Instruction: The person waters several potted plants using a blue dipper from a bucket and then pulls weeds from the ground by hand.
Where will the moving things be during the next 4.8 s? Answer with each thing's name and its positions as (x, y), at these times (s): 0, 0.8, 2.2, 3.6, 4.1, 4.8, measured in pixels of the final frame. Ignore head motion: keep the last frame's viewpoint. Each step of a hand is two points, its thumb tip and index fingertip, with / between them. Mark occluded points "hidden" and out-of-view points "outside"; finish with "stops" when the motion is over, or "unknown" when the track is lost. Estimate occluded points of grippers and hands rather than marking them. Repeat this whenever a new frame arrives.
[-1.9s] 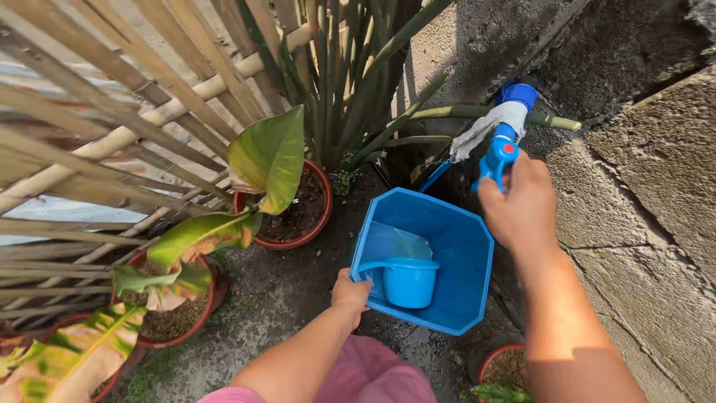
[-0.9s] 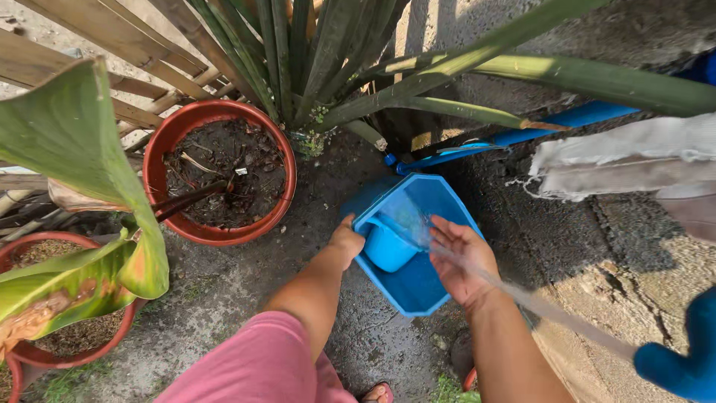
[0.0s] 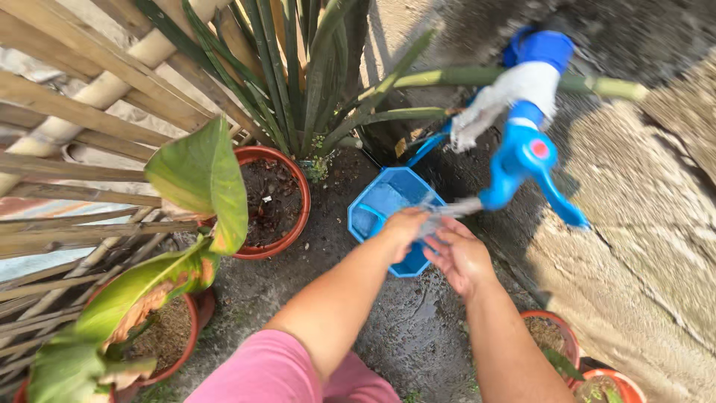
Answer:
left hand: (424, 215)/(424, 212) outside outside outside stops
right hand: (442, 231)/(438, 219) outside outside outside outside outside

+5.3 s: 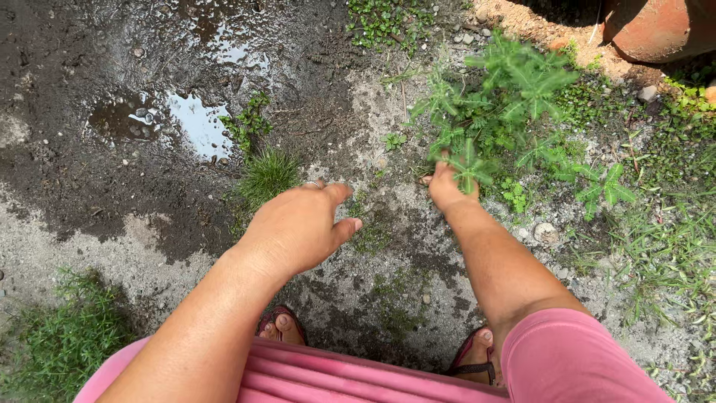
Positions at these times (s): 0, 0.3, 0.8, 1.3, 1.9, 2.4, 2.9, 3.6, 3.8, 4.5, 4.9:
bunch of green weeds: (492, 118) (488, 120) (486, 122) (491, 122) (492, 126) (491, 119) (492, 126) (489, 113) (531, 110) (481, 196) (530, 157)
left hand: (355, 226)/(345, 191) (343, 233)/(331, 200) (354, 231)/(344, 199) (356, 233)/(344, 200) (364, 234)/(353, 201) (356, 235)/(346, 201) (364, 230)/(354, 199) (369, 231)/(357, 203) (362, 232)/(349, 204) (372, 230)/(359, 204) (364, 228)/(352, 203)
right hand: (460, 181)/(457, 160) (465, 178)/(462, 162) (436, 218)/(447, 204) (423, 176)/(427, 174) (433, 213)/(442, 185) (477, 196)/(481, 190) (449, 212)/(469, 204) (441, 187)/(436, 183) (469, 119)/(476, 120) (432, 198)/(448, 191) (480, 139)/(496, 117)

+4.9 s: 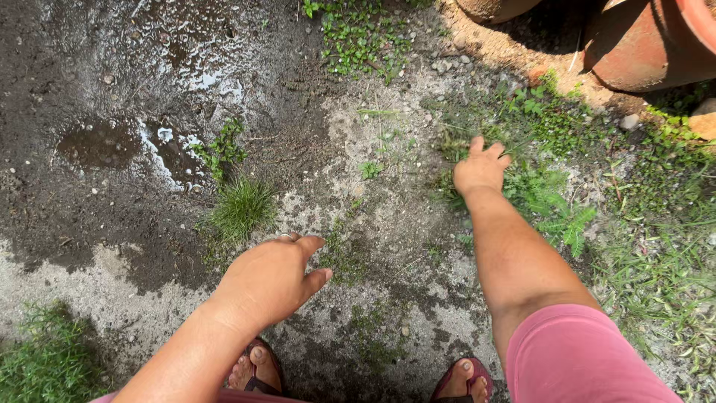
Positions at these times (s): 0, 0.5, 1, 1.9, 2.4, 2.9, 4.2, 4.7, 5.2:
bunch of green weeds: (509, 190) (501, 213) (460, 150) (487, 195) (476, 213) (491, 172) (486, 224) (483, 224) (476, 223)
left hand: (326, 276)/(317, 245) (325, 286)/(317, 251) (306, 304)/(293, 267) (327, 301)/(314, 263) (339, 302)/(327, 264) (323, 310)/(311, 272) (348, 293)/(340, 258) (337, 296)/(329, 262) (335, 298)/(326, 265)
right hand: (461, 166)/(478, 144) (444, 203)/(448, 174) (444, 131)/(457, 115) (483, 165)/(488, 139) (468, 199)/(470, 183) (506, 125)/(513, 122) (494, 189)/(502, 176) (482, 186)/(481, 159) (489, 185)/(492, 174)

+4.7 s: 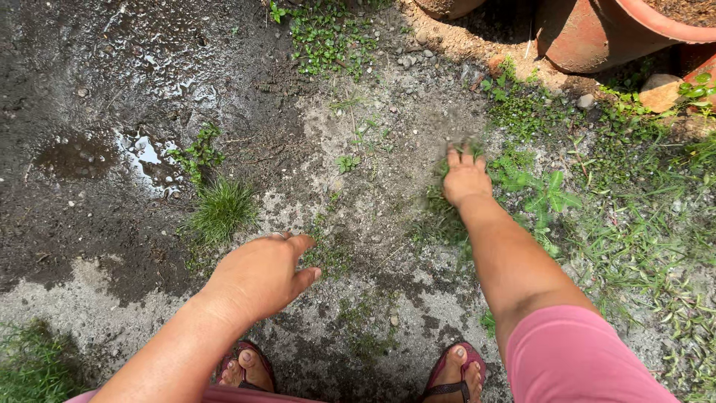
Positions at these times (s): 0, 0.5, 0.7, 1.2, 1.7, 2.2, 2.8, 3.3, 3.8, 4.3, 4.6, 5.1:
bunch of green weeds: (459, 207) (453, 207) (489, 210) (476, 268) (482, 217) (427, 214) (429, 197) (439, 216) (454, 221) (473, 251) (468, 270) (496, 256)
left hand: (314, 274)/(306, 245) (313, 277)/(303, 248) (315, 273)/(305, 244) (319, 276)/(312, 244) (302, 286)/(293, 254) (309, 277)/(301, 248) (291, 282)/(282, 260) (293, 277)/(283, 256) (290, 275)/(287, 244) (326, 291)/(326, 255) (311, 295)/(306, 261) (340, 309)/(331, 271)
right hand: (454, 170)/(451, 145) (461, 169)/(464, 160) (499, 178)/(505, 159) (448, 238)/(456, 231) (498, 169)/(503, 165) (342, 197)/(353, 167) (362, 175)/(354, 170) (357, 194)/(352, 180) (386, 181)/(400, 165) (402, 251)/(409, 239) (425, 275)/(456, 259) (486, 217)/(485, 219)

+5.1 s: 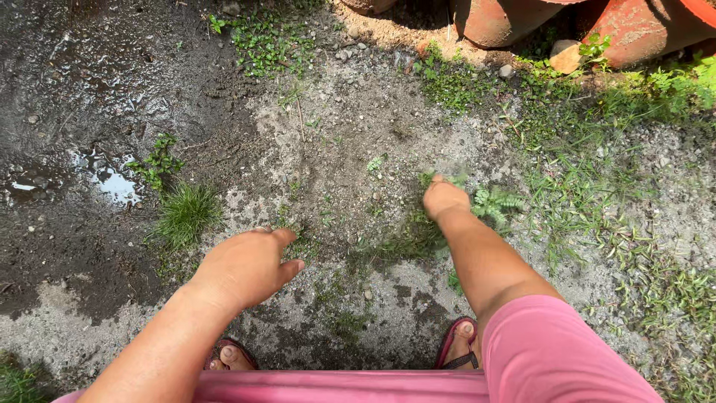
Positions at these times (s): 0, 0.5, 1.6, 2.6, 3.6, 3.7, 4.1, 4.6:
bunch of green weeds: (453, 218) (541, 265) (465, 223) (520, 255) (500, 267) (471, 268) (461, 252) (581, 198)
left hand: (299, 266)/(289, 238) (313, 265)/(302, 238) (392, 271)/(380, 253) (407, 286)/(398, 261) (395, 282)/(387, 261) (395, 282)/(387, 261) (414, 283)/(404, 265) (506, 213)/(494, 196)
right hand: (437, 184)/(438, 187) (514, 258)/(504, 255) (426, 234)/(414, 218) (524, 230)/(555, 226) (483, 296)/(471, 286) (461, 302)/(447, 296) (436, 279)/(418, 271) (562, 189)/(553, 167)

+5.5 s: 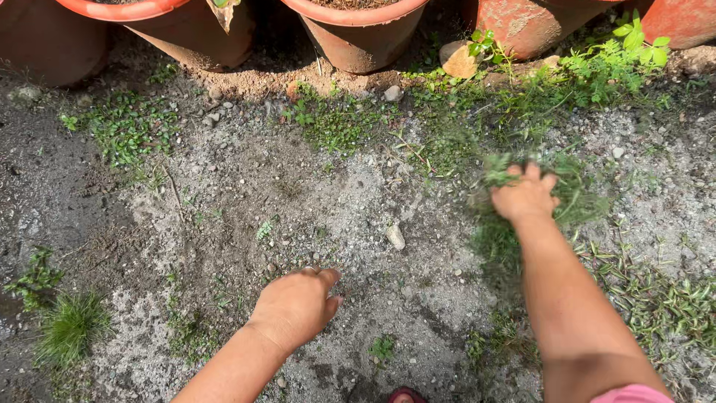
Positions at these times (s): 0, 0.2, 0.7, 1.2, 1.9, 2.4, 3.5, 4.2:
bunch of green weeds: (526, 207) (524, 205) (507, 183) (530, 209) (449, 121) (449, 144) (394, 183) (374, 230)
left hand: (337, 301)/(332, 278) (332, 300)/(327, 278) (328, 300)/(325, 276) (310, 306)/(305, 283) (307, 303)/(301, 284) (313, 308)/(304, 297) (317, 321)/(309, 304) (301, 322)/(296, 304)
right hand: (495, 189)/(512, 171) (509, 180)/(524, 178) (471, 176)/(478, 148) (526, 186)/(540, 187) (405, 106)/(416, 74) (409, 141)/(419, 124) (364, 190)/(352, 163) (345, 221)/(342, 195)

